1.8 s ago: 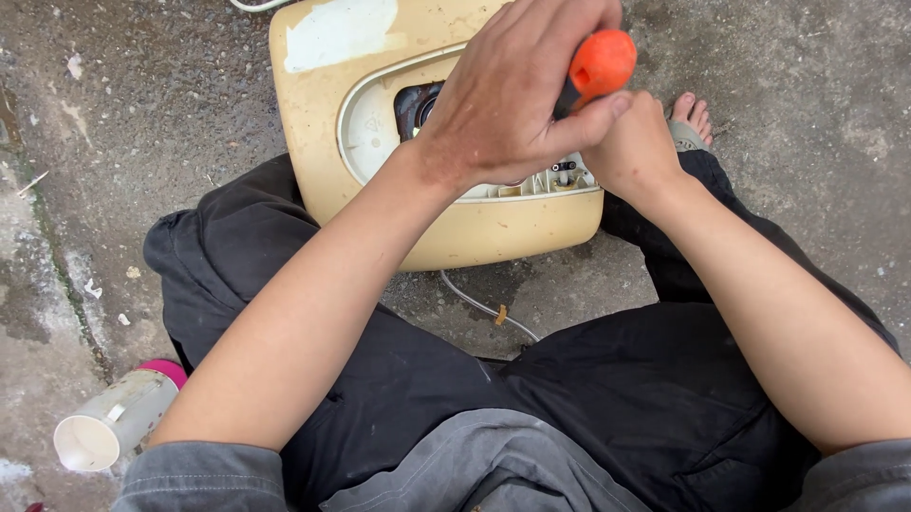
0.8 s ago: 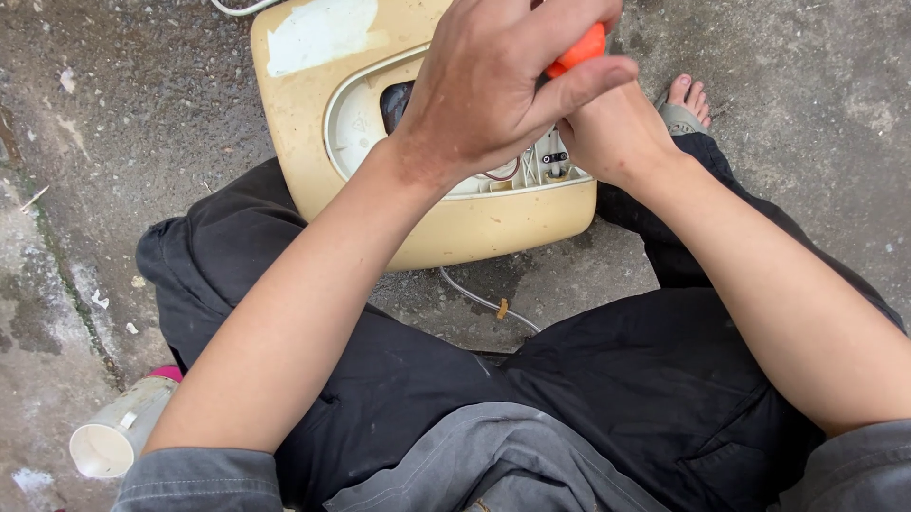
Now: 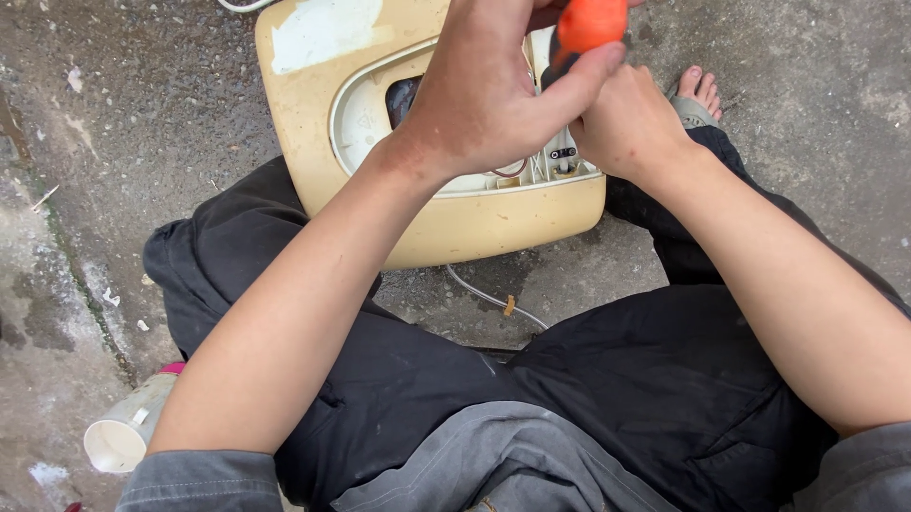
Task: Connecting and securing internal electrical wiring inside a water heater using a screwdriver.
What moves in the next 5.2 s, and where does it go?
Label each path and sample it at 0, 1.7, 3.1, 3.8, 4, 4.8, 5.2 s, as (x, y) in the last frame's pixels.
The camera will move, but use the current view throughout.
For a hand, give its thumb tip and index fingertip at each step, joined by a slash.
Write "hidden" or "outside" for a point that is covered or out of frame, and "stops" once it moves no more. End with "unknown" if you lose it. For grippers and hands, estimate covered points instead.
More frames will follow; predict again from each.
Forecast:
orange and blue screwdriver: (579, 41) hidden (587, 81) (597, 68) (591, 57) (596, 56) (605, 50)
right hand: (583, 108)/(583, 103) (591, 101)/(592, 93) (604, 105)/(581, 73) (564, 104)/(576, 53) (590, 110)/(568, 54) (587, 102)/(585, 67) (569, 93)/(587, 58)

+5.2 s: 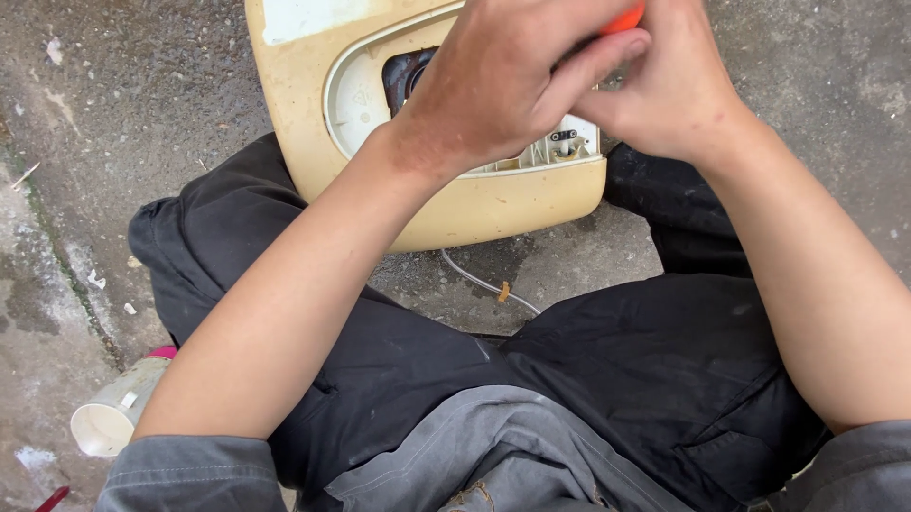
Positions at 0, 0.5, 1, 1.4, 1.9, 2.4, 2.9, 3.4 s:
orange and blue screwdriver: (615, 24) (607, 27) (611, 27) (591, 53) (563, 41) (541, 44) (523, 43) (217, 94)
left hand: (638, 51)/(659, 11) (636, 47)/(630, 17) (654, 53)/(653, 19) (630, 72)/(637, 8) (592, 52)/(577, 19) (558, 1)/(534, 47) outside/(497, 32) (211, 95)/(189, 79)
right hand: (574, 74)/(595, 37) (575, 79)/(585, 41) (572, 51)/(599, 39) (577, 80)/(584, 60) (598, 110)/(591, 97) (590, 121)/(575, 105) (567, 123)/(563, 121) (668, 50)/(661, 46)

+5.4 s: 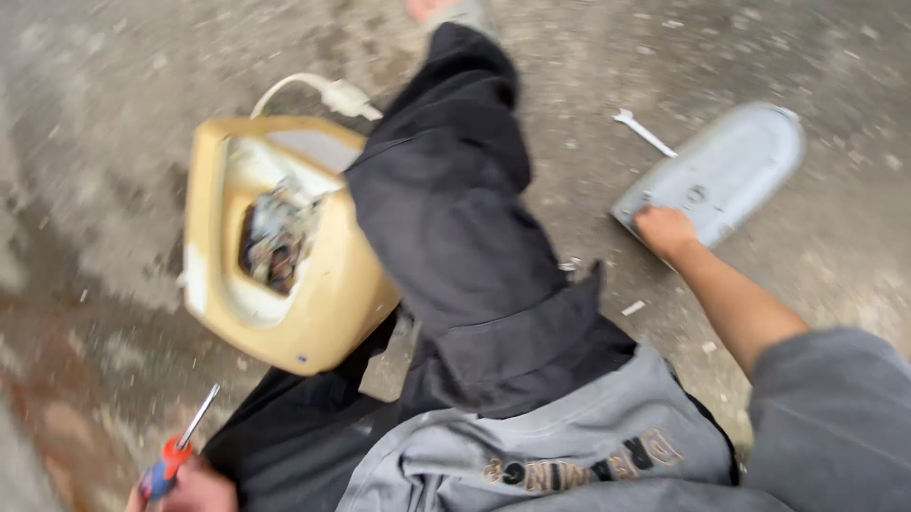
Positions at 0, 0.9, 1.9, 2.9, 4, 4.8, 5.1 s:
orange and blue screwdriver: (174, 455) (27, 356) outside outside outside outside outside
small metal screw: hidden (641, 119) hidden hidden (208, 234) stops
left hand: (148, 504)/(155, 496) outside/(5, 384) outside outside outside outside outside
right hand: (644, 227)/(645, 228) (643, 106)/(638, 114) (199, 226)/(215, 222) (214, 240)/(219, 238) (216, 244)/(223, 241) (218, 243)/(204, 231) (218, 244)/(202, 230)

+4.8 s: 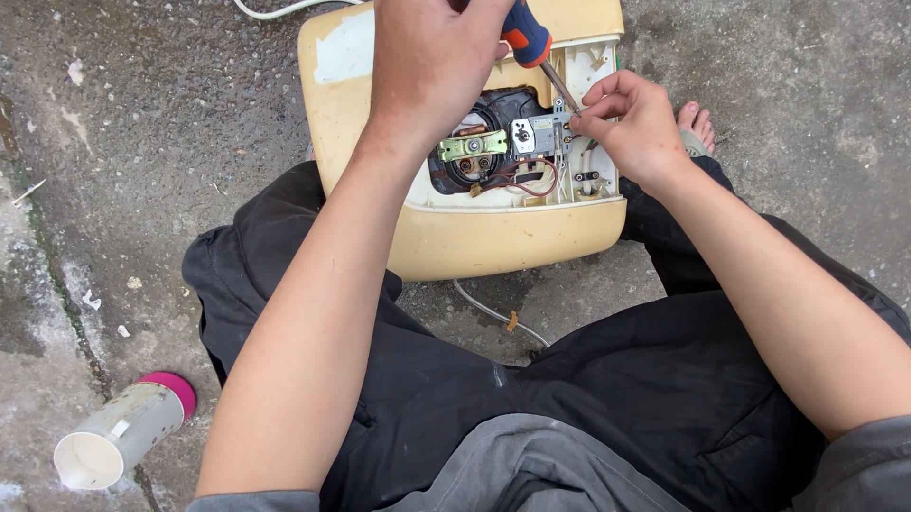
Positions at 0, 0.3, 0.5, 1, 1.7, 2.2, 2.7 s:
orange and blue screwdriver: (527, 40) (529, 43) (529, 45) (524, 53) (523, 66) (531, 66) (531, 50)
small metal screw: (579, 112) (579, 114) (577, 117) (559, 120) hidden hidden hidden
left hand: outside/(516, 11) outside/(515, 20) outside/(515, 24) outside/(512, 23) (527, 10)/(514, 27) (534, 11)/(520, 28) (554, 41)/(528, 42)
right hand: (577, 126)/(586, 107) (576, 126)/(592, 108) (575, 128)/(589, 112) (569, 128)/(581, 116) (582, 124)/(580, 125) (573, 133)/(567, 128) (570, 129)/(563, 124)

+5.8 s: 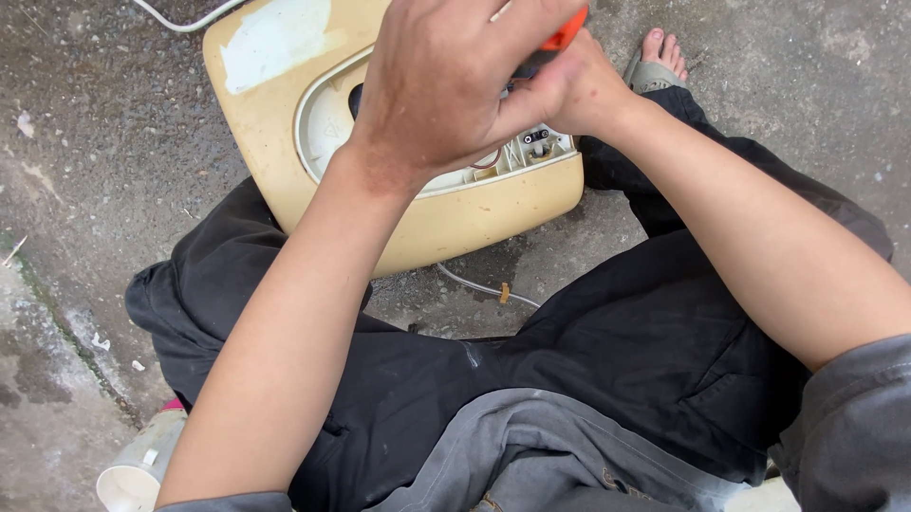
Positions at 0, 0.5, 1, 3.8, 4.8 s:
orange and blue screwdriver: (548, 43) (481, 53) (439, 35) outside (566, 24)
left hand: (563, 46)/(567, 5) (522, 60)/(502, 35) (473, 9)/(466, 30) outside outside
right hand: (534, 76)/(535, 80) (506, 86)/(506, 91) (502, 92)/(493, 94) (583, 82)/(575, 88) (590, 76)/(571, 69)

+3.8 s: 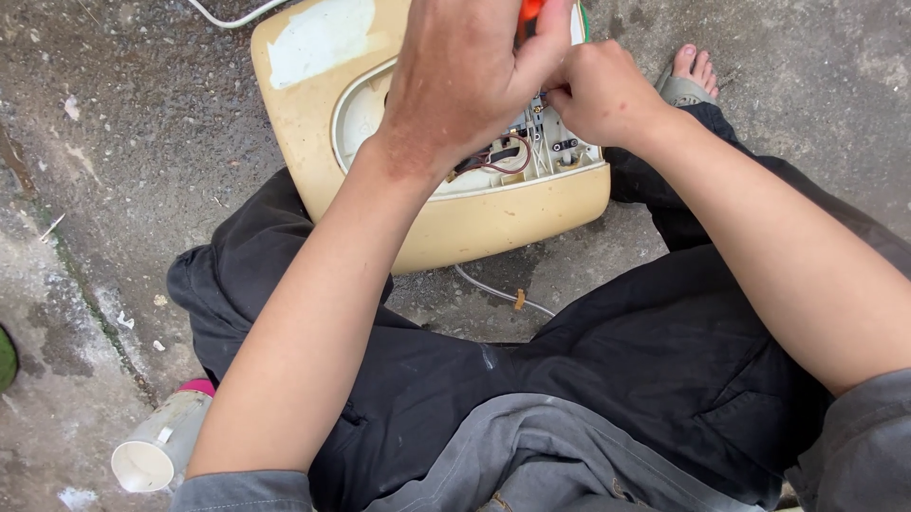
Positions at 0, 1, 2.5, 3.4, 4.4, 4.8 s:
orange and blue screwdriver: (527, 17) (527, 49) (635, 14) (580, 39) (577, 29) (581, 38)
left hand: (564, 4)/(549, 12) outside/(521, 21) (615, 11)/outside (645, 66)/(639, 9) (606, 52)/outside (621, 60)/outside
right hand: (567, 94)/(560, 99) (574, 87)/(555, 80) (605, 84)/(609, 92) (596, 99)/(591, 97) (607, 146)/(600, 144) (605, 149)/(597, 146)

